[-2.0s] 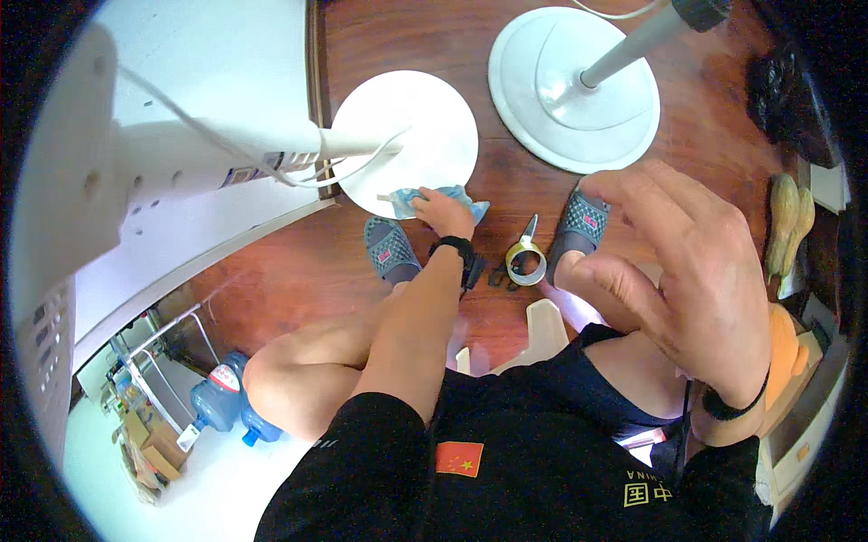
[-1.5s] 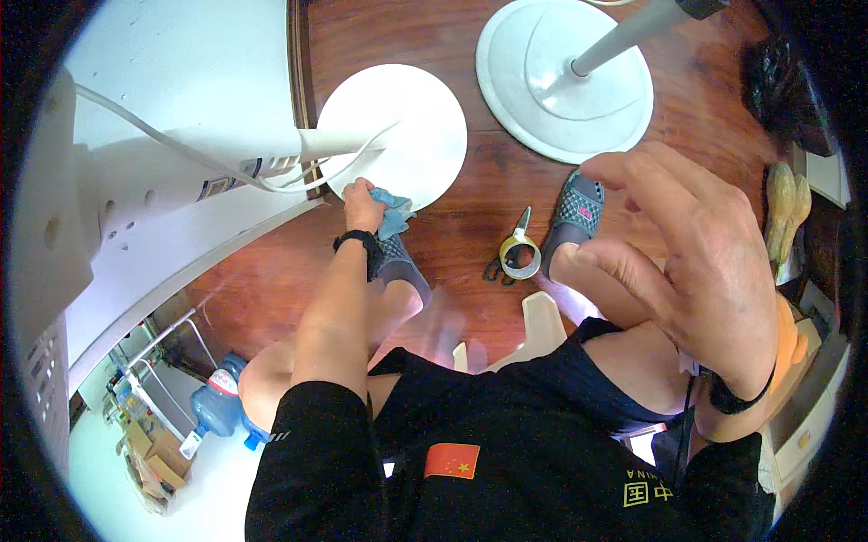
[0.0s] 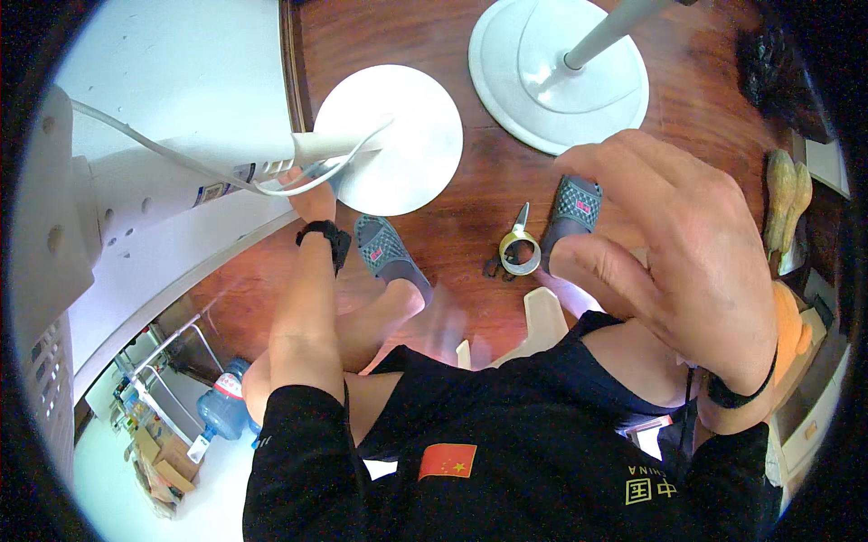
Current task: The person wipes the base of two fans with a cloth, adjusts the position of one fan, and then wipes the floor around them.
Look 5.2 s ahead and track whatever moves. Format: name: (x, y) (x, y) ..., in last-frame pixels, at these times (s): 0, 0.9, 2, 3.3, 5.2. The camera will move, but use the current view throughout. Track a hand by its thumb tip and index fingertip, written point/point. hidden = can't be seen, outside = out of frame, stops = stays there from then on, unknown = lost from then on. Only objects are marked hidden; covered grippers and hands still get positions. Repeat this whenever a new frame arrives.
blue cleaning cloth: (325, 175) hidden (443, 122) (220, 194) (173, 30)
small white pedestal fan: (210, 171) (210, 171) (210, 171) (174, 185) (137, 34)
left hand: (307, 174)/(303, 169) (348, 177)/(343, 176) (447, 147)/(440, 130) (171, 158)/(144, 157) unknown
right hand: (592, 251)/(587, 171) (588, 257)/(597, 185) (597, 263)/(602, 190) (567, 204)/(581, 144) (507, 395)/(524, 374)

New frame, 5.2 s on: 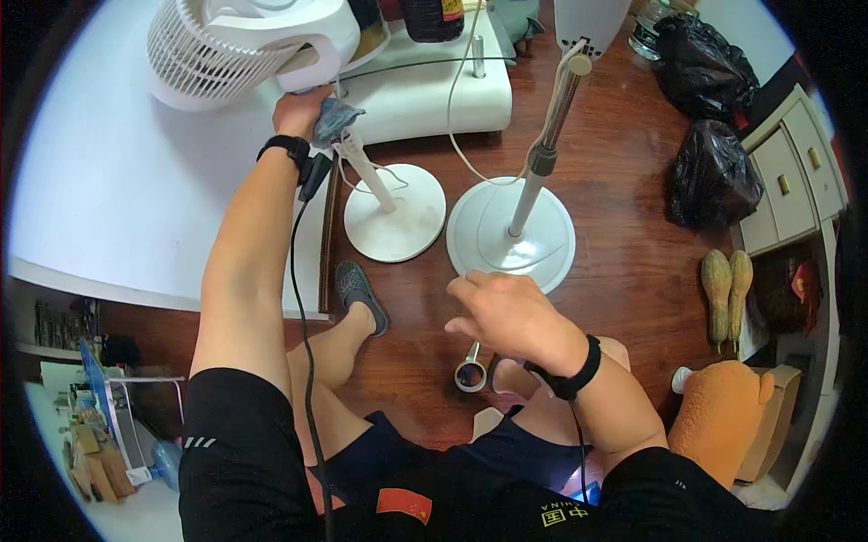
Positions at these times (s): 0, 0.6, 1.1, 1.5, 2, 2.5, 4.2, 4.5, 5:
blue cleaning cloth: (334, 121) (317, 125) (347, 137) (343, 147) (324, 237) (312, 315) hidden hidden hidden
small white pedestal fan: (325, 108) (307, 112) (333, 120) (325, 131) (306, 219) (301, 282) (284, 346) (288, 350) (288, 329)
tall pedestal fan with grey pole: (541, 160) (541, 160) (541, 160) (541, 160) (541, 160) (537, 155) (374, 113) (365, 112) (360, 109)
left hand: (329, 90)/(310, 100) (330, 94)/(325, 95) (348, 107)/(327, 100) (338, 118)/(328, 122) (314, 202)/(306, 194) (309, 271)/(308, 253) (301, 283)/(304, 272) (300, 275)/(302, 264) (299, 269)/(302, 260)
right hand: (455, 327)/(465, 300) (474, 292)/(485, 266) (483, 285)/(492, 258) (481, 262)/(491, 239) (525, 183)/(536, 167) (528, 92)/(559, 82) (349, 39)/(359, 42) (331, 43)/(341, 45) (317, 51)/(328, 50)

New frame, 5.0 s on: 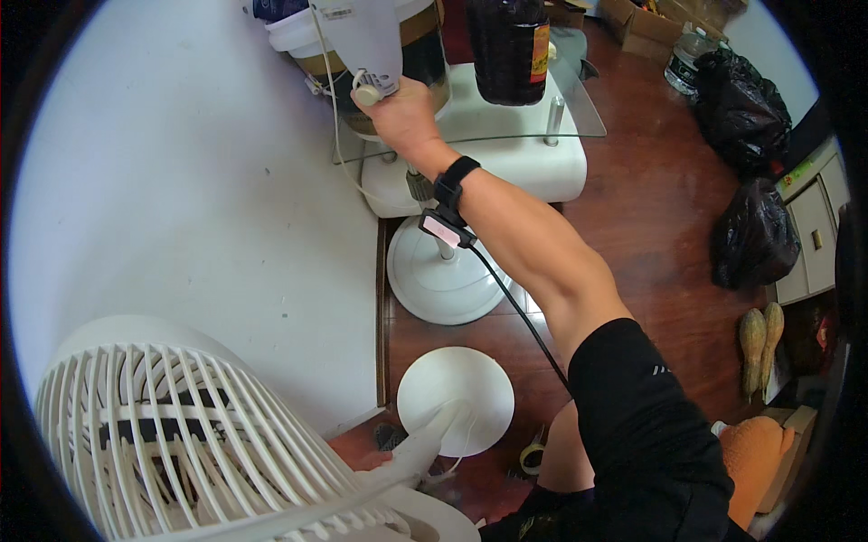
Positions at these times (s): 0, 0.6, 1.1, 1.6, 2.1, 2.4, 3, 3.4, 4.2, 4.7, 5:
blue cleaning cloth: hidden hidden (406, 458) (387, 428) (379, 410) (377, 418) (373, 430) (379, 417) (393, 410) (490, 397) (570, 305)
small white pedestal fan: (387, 495) (414, 494) (400, 454) (380, 419) (371, 398) (374, 412) (375, 415) (364, 399) (376, 400) (494, 395) (596, 284)
left hand: (371, 413)/(367, 394) (373, 422)/(366, 398) (369, 402)/(360, 376) (363, 391)/(356, 367) (358, 380)/(353, 355) (369, 387)/(350, 356) (382, 416)/(321, 367) (381, 400)/(330, 357) (379, 376)/(357, 354) (490, 354)/(467, 327) (589, 260)/(559, 239)
right hand: (350, 93)/(364, 89) (392, 157)/(410, 101) (544, 391)/(540, 347) (614, 404)/(615, 364) (636, 404)/(639, 371) (615, 423)/(619, 389) (580, 480)/(584, 448) (525, 521)/(523, 486) (520, 478)/(514, 450) (528, 496)/(528, 473) (534, 497)/(532, 477)

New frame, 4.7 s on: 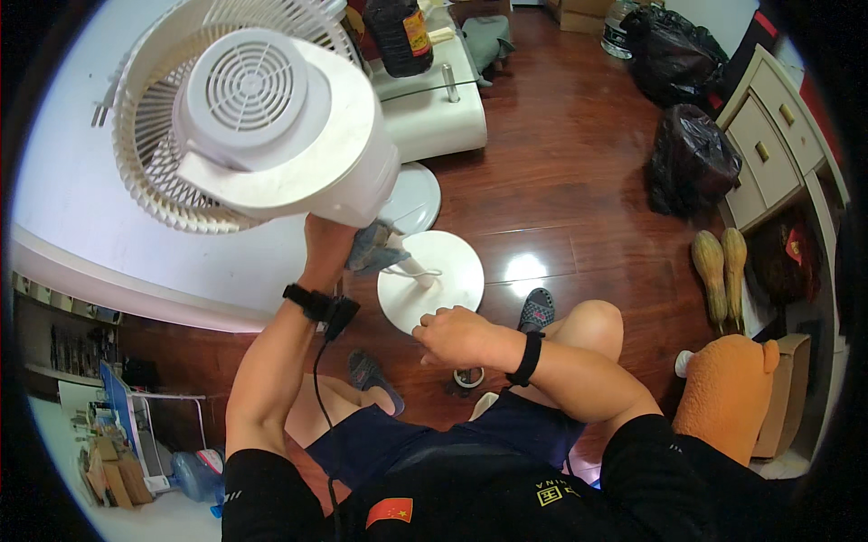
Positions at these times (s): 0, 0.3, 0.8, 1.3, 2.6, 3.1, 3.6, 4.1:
blue cleaning cloth: (374, 249) (430, 178) (472, 112) (495, 97) (474, 114) (399, 258) (398, 291) (436, 252)
small white pedestal fan: (353, 217) (420, 145) (463, 89) (485, 75) (472, 92) (475, 99) stops
left hand: (363, 206)/(353, 196) (431, 139)/(414, 134) (467, 79)/(450, 86) (488, 71)/(470, 71) (483, 86)/(463, 91) (395, 222)/(393, 235) (387, 270)/(398, 275) (302, 278)/(309, 269)
right hand: (429, 363)/(428, 339) (436, 365)/(432, 344) (433, 367)/(432, 347) (446, 353)/(442, 331) (447, 353)/(438, 330) (436, 302)/(444, 286) (397, 308)/(403, 275) (434, 255)/(438, 242)

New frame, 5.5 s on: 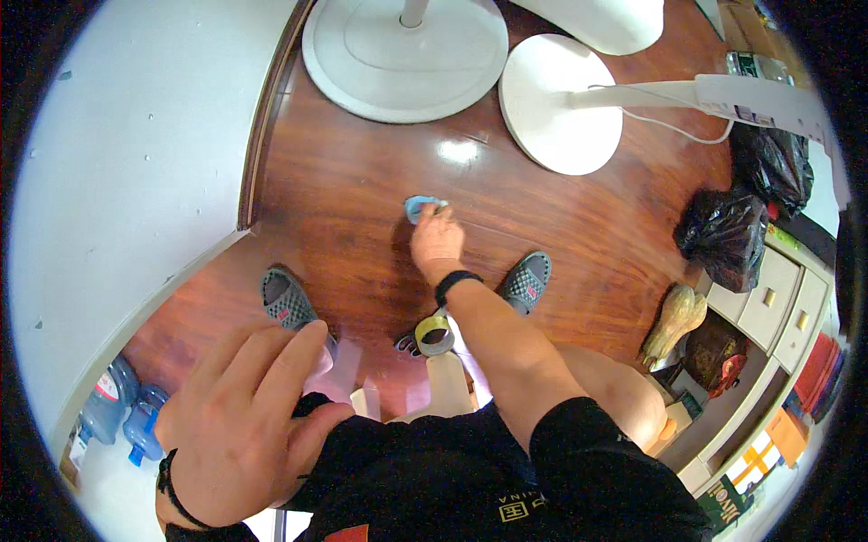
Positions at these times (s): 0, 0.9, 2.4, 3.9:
blue cleaning cloth: (422, 209) (429, 172) (380, 220) (287, 245)
left hand: (331, 408)/(315, 333) (306, 414)/(287, 342) (268, 414)/(240, 340) (255, 431)/(219, 351)
right hand: (426, 221)/(431, 210) (441, 191)/(445, 174) (388, 238)/(382, 219) (288, 267)/(285, 264)

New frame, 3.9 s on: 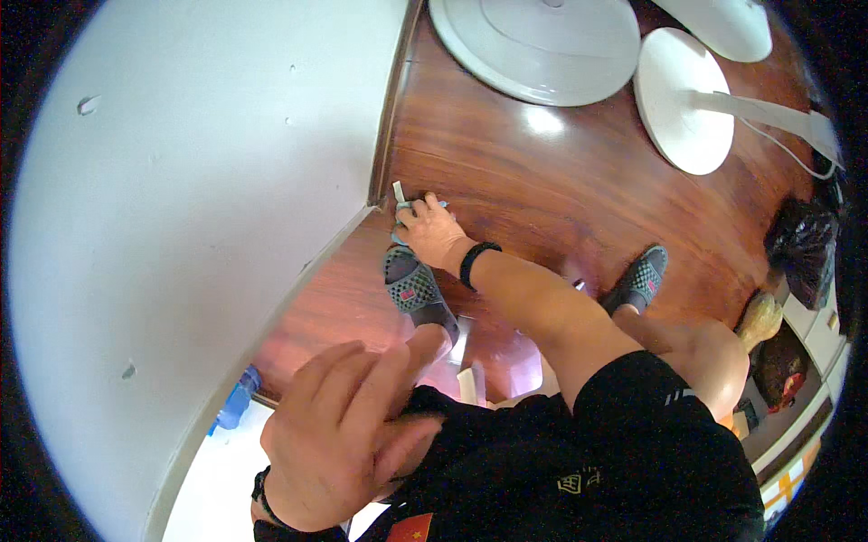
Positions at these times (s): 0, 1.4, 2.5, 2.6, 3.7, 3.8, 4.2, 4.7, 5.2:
blue cleaning cloth: (410, 217) (494, 283) (495, 231) (495, 228) (482, 324) (489, 296) (474, 330) (491, 337) (506, 343)
left hand: (430, 441)/(402, 361) (491, 417)/(507, 367) (536, 392)/(546, 333) (535, 388)/(546, 329) (483, 399)/(481, 332) (484, 400)/(484, 334) (487, 403)/(494, 341) (481, 450)/(478, 390) (425, 459)/(415, 415)
right hand: (411, 240)/(406, 236) (475, 306)/(474, 299) (511, 227)/(515, 217) (498, 225)/(500, 216) (488, 318)/(481, 311) (495, 297)/(488, 289) (480, 327)/(479, 316) (502, 356)/(502, 350) (483, 364)/(483, 356)

